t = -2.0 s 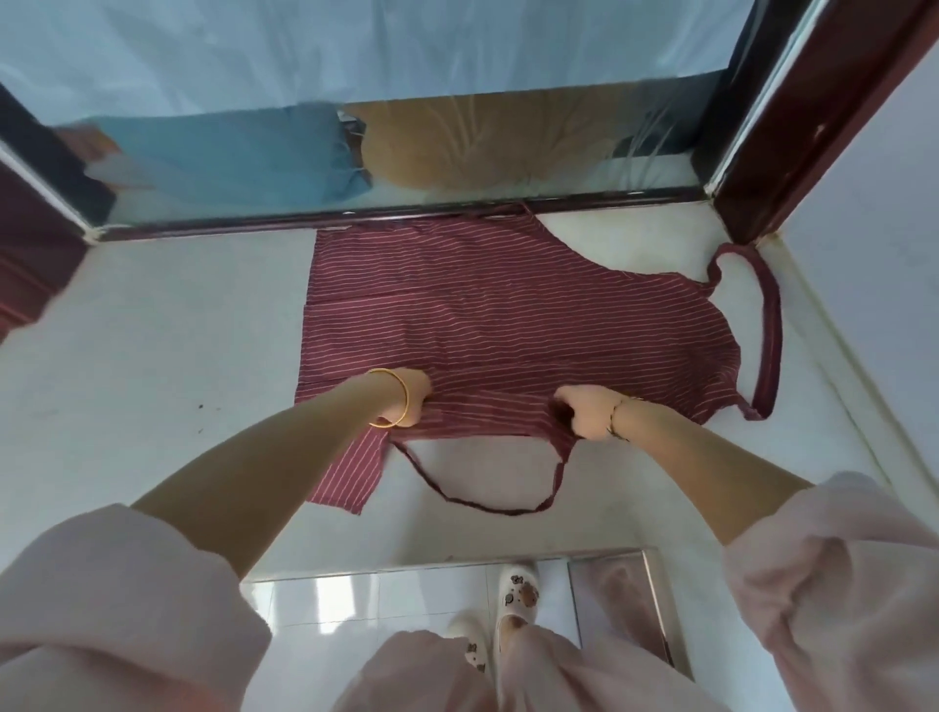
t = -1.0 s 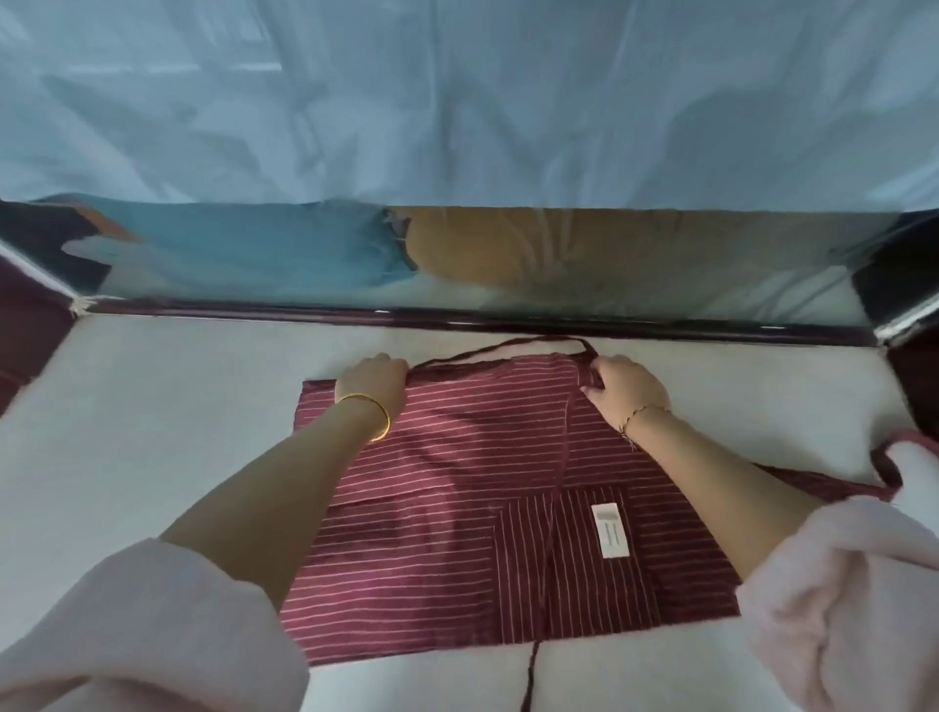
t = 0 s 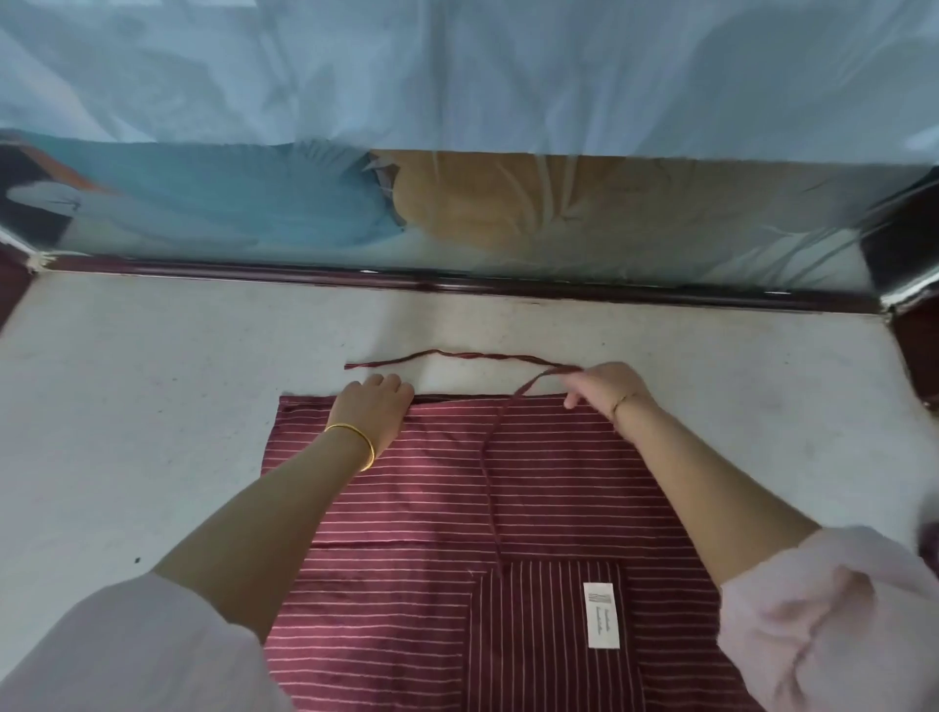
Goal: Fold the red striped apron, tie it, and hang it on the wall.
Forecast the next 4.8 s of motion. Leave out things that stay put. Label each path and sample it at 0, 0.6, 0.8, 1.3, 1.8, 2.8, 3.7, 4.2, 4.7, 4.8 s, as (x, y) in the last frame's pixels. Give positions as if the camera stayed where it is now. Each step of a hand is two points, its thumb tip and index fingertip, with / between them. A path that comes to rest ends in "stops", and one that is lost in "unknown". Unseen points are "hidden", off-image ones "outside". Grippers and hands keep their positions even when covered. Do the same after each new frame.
red striped apron: (499, 551) (497, 556) (492, 556) (463, 547) (463, 547) (541, 603) (648, 630) (625, 614) (643, 630) (643, 630)
left hand: (397, 404)/(403, 392) (382, 404)/(383, 394) (364, 407)/(353, 418) (389, 417)/(384, 407) (344, 416)/(322, 386) (701, 617)/(696, 622) (823, 652)/(819, 615) (783, 690)/(824, 601) stops
right hand: (565, 378)/(566, 402) (584, 366)/(579, 346) (514, 423)/(509, 401) (505, 443)/(518, 407) (495, 453)/(497, 418) outside/(783, 707) (928, 674)/outside (870, 705)/outside outside outside

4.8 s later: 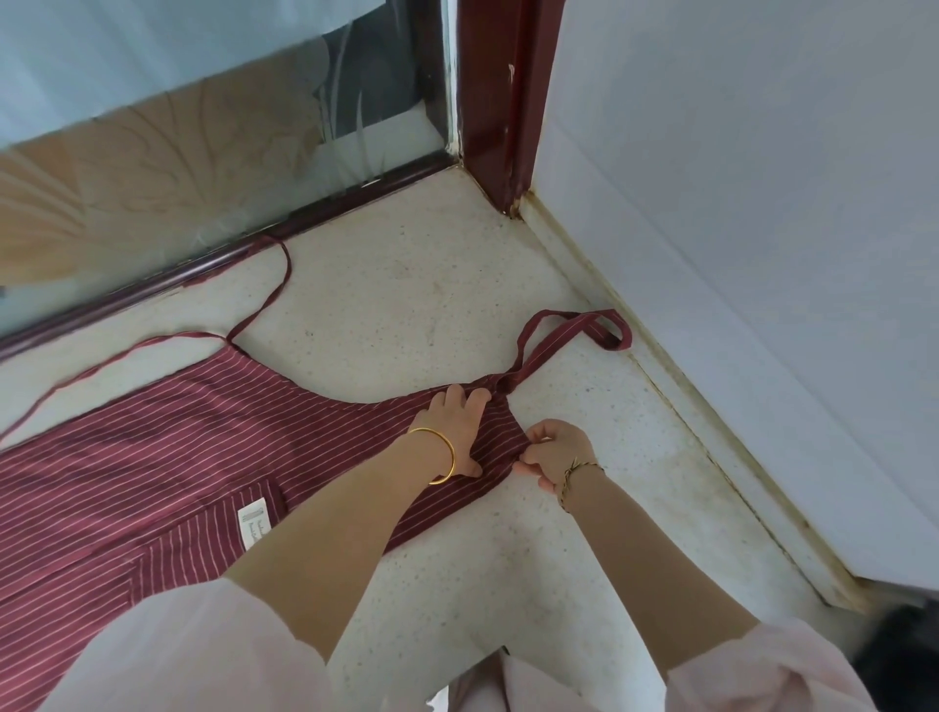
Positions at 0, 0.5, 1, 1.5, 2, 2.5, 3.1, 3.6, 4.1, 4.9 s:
red striped apron: (205, 495) (209, 496) (220, 474) (247, 446) (258, 437) (248, 459) (134, 538) (141, 540) (146, 531) (138, 537)
left hand: (479, 471)/(484, 389) (479, 470)/(486, 385) (494, 370)/(491, 351) (502, 376)/(490, 355) (501, 376)/(485, 355) (494, 389)/(488, 354) (332, 386)/(367, 422) (331, 456)/(326, 454) (302, 457)/(290, 454) (114, 447)/(122, 408)
right hand: (530, 461)/(523, 443) (580, 428)/(558, 423) (533, 371)/(520, 372) (569, 303)/(574, 304) (584, 204)/(575, 198) (582, 218)/(584, 244) (337, 467)/(335, 461) (439, 413)/(431, 394) (438, 410)/(448, 390) (236, 384)/(233, 364)

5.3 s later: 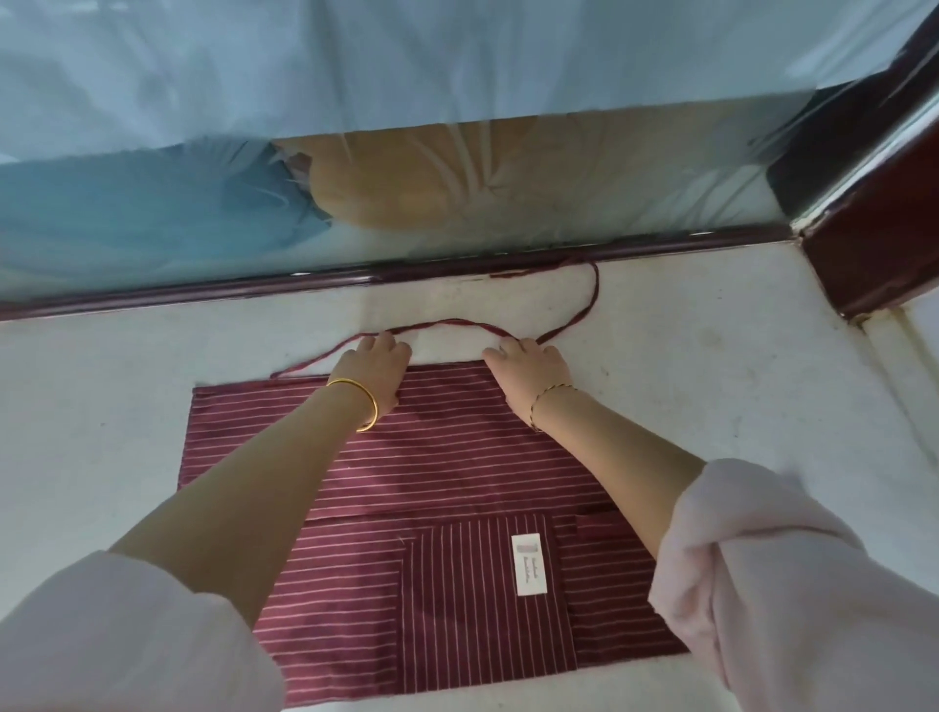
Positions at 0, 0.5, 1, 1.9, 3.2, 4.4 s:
red striped apron: (462, 514) (460, 520) (461, 581) (514, 612) (575, 576) (625, 638)
left hand: (393, 393)/(401, 349) (364, 412)/(360, 386) (289, 503)/(322, 470) (410, 636)/(433, 577) (610, 498)/(575, 438) outside
right hand: (513, 380)/(492, 351) (519, 374)/(512, 371) (585, 523)/(561, 523) (620, 677)/(595, 630) (766, 594)/(765, 521) outside/(635, 697)

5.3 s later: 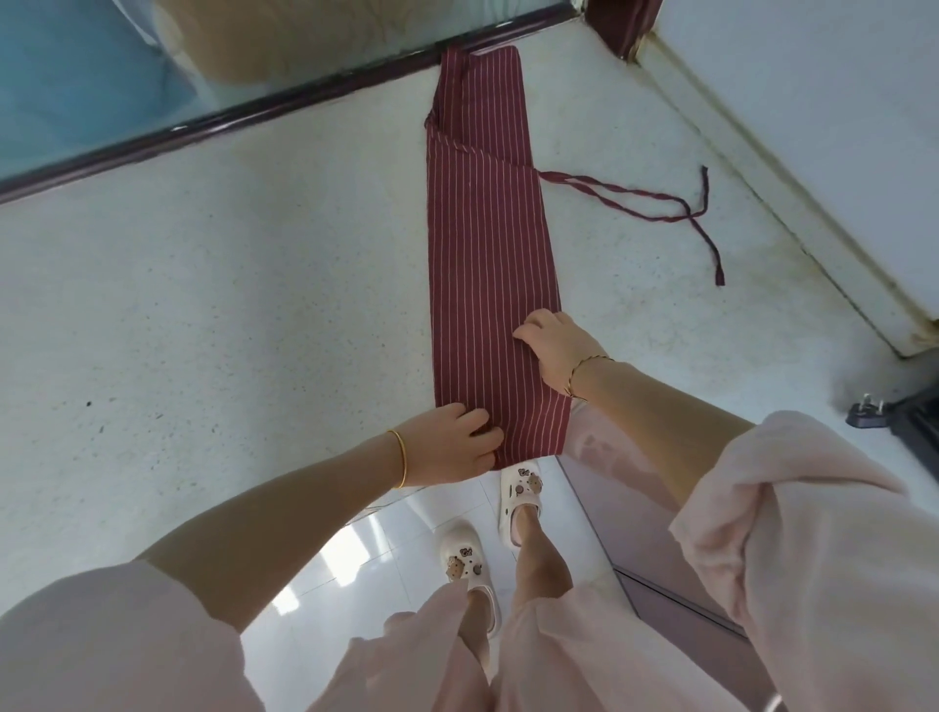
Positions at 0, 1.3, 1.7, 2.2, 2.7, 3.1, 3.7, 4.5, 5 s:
red striped apron: (491, 264) (477, 228) (479, 226) (482, 233) (492, 228) (492, 227) (487, 234) (490, 206) (486, 211)
left hand: (459, 448)/(461, 453) (455, 119)/(445, 120) (469, 107)/(456, 94) (480, 126)/(477, 113) (462, 126)/(467, 110) (456, 119)/(476, 119) (501, 162)/(508, 139) (519, 303)/(515, 278) (488, 296)/(505, 290)
right hand: (550, 352)/(514, 323) (518, 175)/(528, 175) (525, 175)/(531, 143) (523, 175)/(536, 142) (521, 165)/(532, 161) (521, 166)/(531, 168) (538, 155)/(539, 152) (562, 207)/(541, 196) (587, 213)/(539, 203)

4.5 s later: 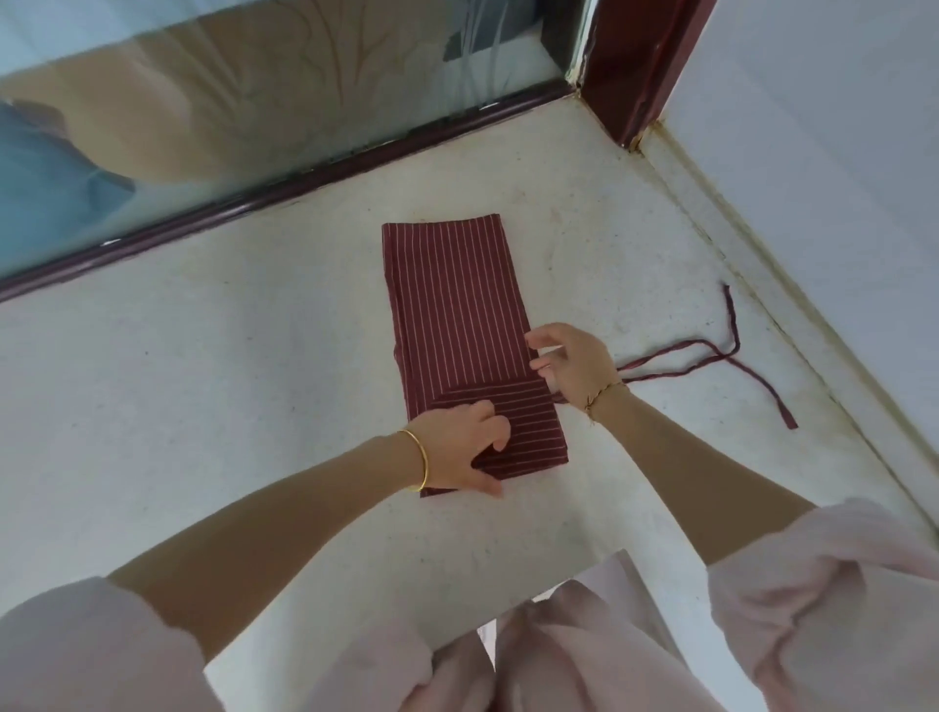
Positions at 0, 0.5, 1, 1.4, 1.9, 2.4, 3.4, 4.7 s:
red striped apron: (469, 352) (465, 358) (479, 381) (477, 366) (477, 361) (480, 361) (479, 361) (480, 337)
left hand: (502, 484)/(498, 441) (467, 466)/(487, 453) (462, 406)/(481, 408) (430, 275)/(446, 309) (421, 306)/(410, 305) (492, 354)/(489, 303) (455, 319)/(453, 276) (426, 392)/(448, 362)
right hand: (554, 352)/(529, 334) (582, 361)/(527, 341) (552, 394)/(536, 404) (524, 339)/(525, 339) (521, 317)/(529, 323) (514, 322)/(536, 331) (531, 288)/(524, 260) (549, 371)/(532, 363)

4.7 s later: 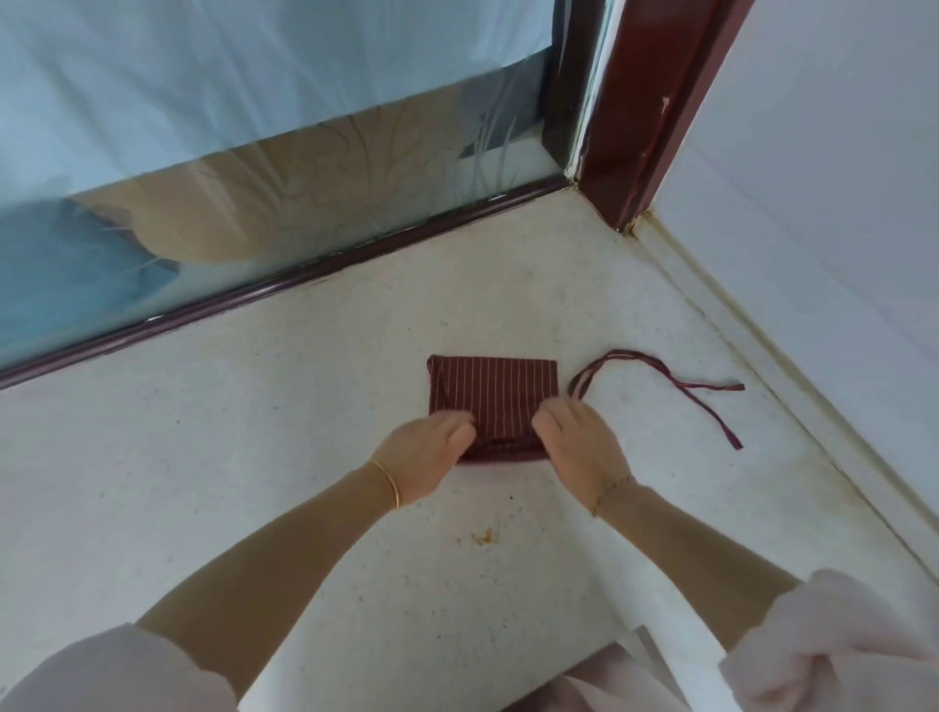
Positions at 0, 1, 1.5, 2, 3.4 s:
red striped apron: (494, 407) (491, 446) (499, 452) (482, 478) (455, 434)
left hand: (443, 459)/(465, 431) (449, 417)/(434, 420) (508, 442)/(497, 401) (501, 451)/(491, 423) (456, 396)/(445, 373)
right hand: (560, 439)/(544, 432) (528, 418)/(548, 424) (529, 414)/(556, 404) (569, 432)/(561, 421) (555, 348)/(567, 312)

